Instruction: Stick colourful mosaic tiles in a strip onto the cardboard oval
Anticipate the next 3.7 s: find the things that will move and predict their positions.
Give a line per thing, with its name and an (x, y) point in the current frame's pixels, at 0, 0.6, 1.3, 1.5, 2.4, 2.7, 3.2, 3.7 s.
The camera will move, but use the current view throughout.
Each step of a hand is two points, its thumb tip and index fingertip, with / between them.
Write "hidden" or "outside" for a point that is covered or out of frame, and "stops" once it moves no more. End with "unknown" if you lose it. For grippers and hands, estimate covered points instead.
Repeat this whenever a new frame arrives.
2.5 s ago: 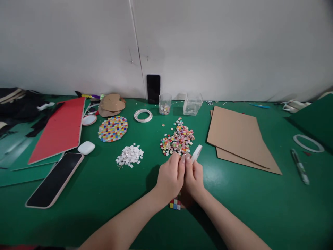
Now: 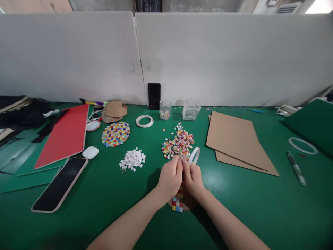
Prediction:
left hand: (180, 160)/(183, 168) (179, 158)/(182, 166) (180, 158)/(183, 167) (180, 159)/(182, 168) (179, 155)/(181, 166) (181, 158)/(183, 167) (180, 158)/(178, 167) (173, 152)/(177, 159)
right hand: (182, 161)/(178, 169) (180, 163)/(180, 173) (182, 160)/(177, 166) (182, 160)/(177, 165) (183, 160)/(182, 171) (183, 159)/(179, 168) (179, 162)/(180, 171) (175, 158)/(170, 155)

